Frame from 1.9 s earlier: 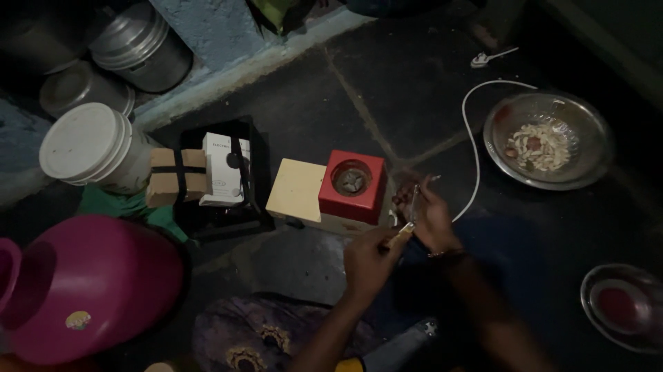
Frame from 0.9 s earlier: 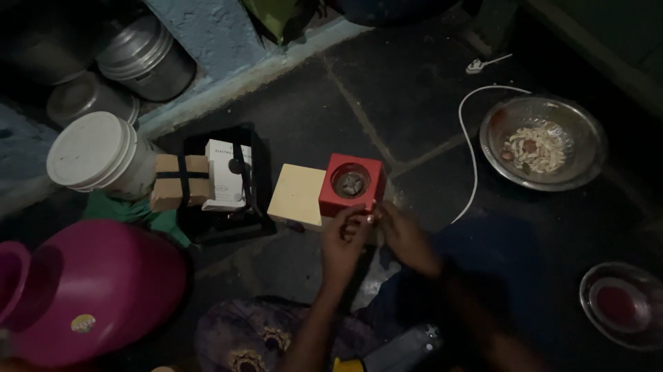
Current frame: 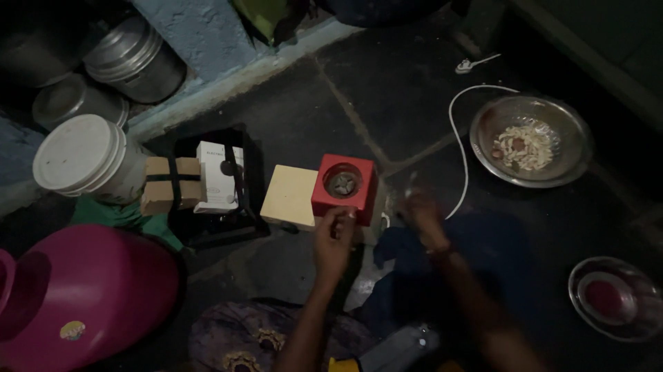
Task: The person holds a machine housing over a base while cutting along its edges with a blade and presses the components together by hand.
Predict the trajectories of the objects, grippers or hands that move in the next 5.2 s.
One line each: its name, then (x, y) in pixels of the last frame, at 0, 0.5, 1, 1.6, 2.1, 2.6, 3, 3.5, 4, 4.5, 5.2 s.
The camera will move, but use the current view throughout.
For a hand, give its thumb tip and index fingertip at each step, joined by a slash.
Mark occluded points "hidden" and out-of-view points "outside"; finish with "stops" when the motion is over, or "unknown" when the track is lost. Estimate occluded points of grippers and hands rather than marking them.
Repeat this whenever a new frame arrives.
small folding blade tool with yellow handle: (408, 194) (388, 213) (383, 228) hidden hidden hidden hidden hidden hidden hidden (385, 237)
left hand: (352, 214)/(354, 212) (357, 217)/(356, 214) (356, 218)/(357, 218) (356, 218)/(358, 217) (356, 219)/(356, 217) (357, 221)/(355, 217) (357, 222)/(355, 219) (357, 221)/(356, 218) (357, 223)/(355, 221) (357, 223)/(356, 219) (381, 233)/(380, 225)
right hand: (402, 199)/(402, 193) (384, 219)/(383, 215) (386, 236)/(384, 229) (378, 237)/(382, 236) (376, 232)/(380, 224) (378, 238)/(384, 226) (376, 232)/(380, 226) (377, 233)/(378, 223) (375, 244)/(377, 235) (374, 242)/(380, 234) (387, 238)/(380, 242)

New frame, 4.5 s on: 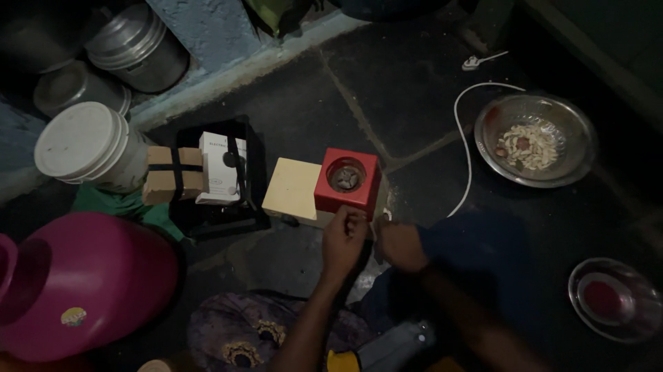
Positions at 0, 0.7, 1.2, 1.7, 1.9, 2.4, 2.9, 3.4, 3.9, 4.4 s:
small folding blade tool with yellow handle: hidden (390, 233) (385, 231) (382, 236) (395, 240) (384, 269) (384, 269) (385, 256) (397, 268) hidden
left hand: (363, 217)/(362, 214) (386, 229)/(385, 220) (377, 224)/(378, 217) (384, 225)/(378, 219) (372, 218)/(372, 213) (369, 217)/(372, 211) stops
right hand: (379, 238)/(385, 230) (392, 234)/(385, 238) (392, 228)/(383, 229) (385, 241)/(377, 233) (397, 227)/(391, 226) (372, 257)/(373, 254) (370, 251)/(369, 250) (373, 248)/(374, 247) (378, 246)/(380, 248) (380, 253)/(384, 257)

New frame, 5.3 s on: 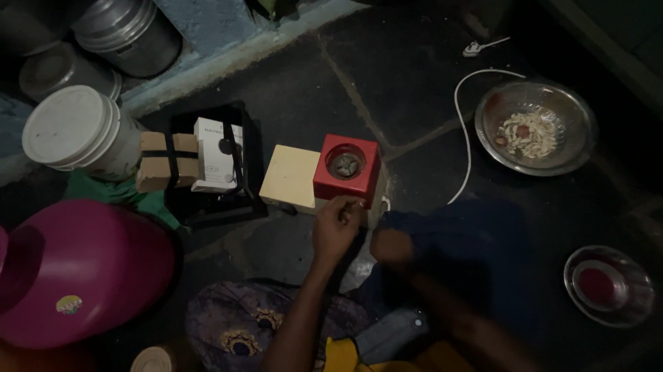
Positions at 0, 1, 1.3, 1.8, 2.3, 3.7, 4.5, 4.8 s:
small folding blade tool with yellow handle: hidden (393, 251) (393, 250) (394, 250) (396, 243) (398, 236) (386, 220) (395, 242)
left hand: (358, 205)/(360, 201) (360, 204)/(357, 202) (360, 204)/(357, 201) (363, 204)/(353, 176) stops
right hand: (375, 236)/(381, 246) (377, 216)/(377, 229) (376, 217)/(374, 231) (374, 225)/(373, 227) (375, 212)/(369, 220) (386, 203)/(381, 204) (375, 212)/(374, 204) (378, 211)/(378, 204)

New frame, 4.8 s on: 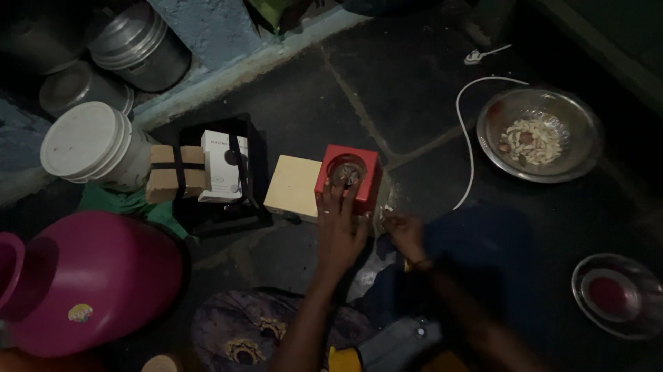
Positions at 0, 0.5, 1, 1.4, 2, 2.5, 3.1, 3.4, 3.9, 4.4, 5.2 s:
small folding blade tool with yellow handle: (400, 249) (392, 227) (391, 229) (391, 230) (395, 231) (395, 232) (394, 234) (394, 232) (387, 239) (396, 247) (398, 248)
right hand: (383, 218)/(382, 211) (385, 218)/(384, 211) (386, 220)/(384, 214) (385, 219)/(382, 211) (382, 223)/(381, 213) (384, 224)/(383, 214) (380, 225)/(379, 214) (379, 221)/(378, 212) (379, 231)/(380, 223) (381, 225)/(381, 218) (380, 222)/(379, 217)

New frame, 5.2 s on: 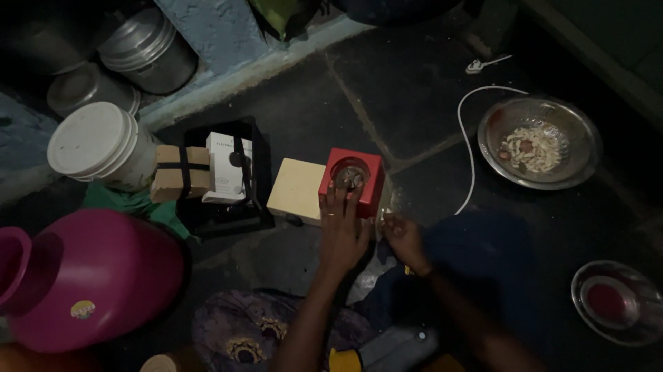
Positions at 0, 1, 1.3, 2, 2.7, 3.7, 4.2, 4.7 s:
small folding blade tool with yellow handle: (400, 251) (398, 249) (397, 220) (400, 239) (400, 242) (398, 233) (400, 220) (403, 225)
right hand: (382, 225)/(381, 220) (382, 221)/(380, 214) (385, 209)/(383, 201) (386, 207)/(386, 201) (383, 210)/(386, 214) (389, 203)/(388, 197) (392, 180)/(387, 184) (390, 198)/(387, 197)

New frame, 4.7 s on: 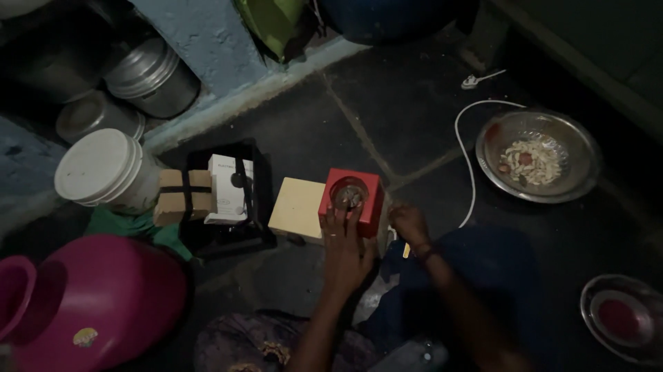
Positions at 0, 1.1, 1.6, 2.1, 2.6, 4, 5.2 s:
small folding blade tool with yellow handle: (406, 241) (406, 241) (405, 240) (402, 240) (401, 238) (403, 237) (379, 204)
right hand: (392, 214)/(389, 213) (392, 210)/(388, 209) (392, 206)/(390, 201) (389, 205)/(386, 199) (386, 201)/(384, 196) (387, 202)/(383, 196) (378, 197)/(372, 187)

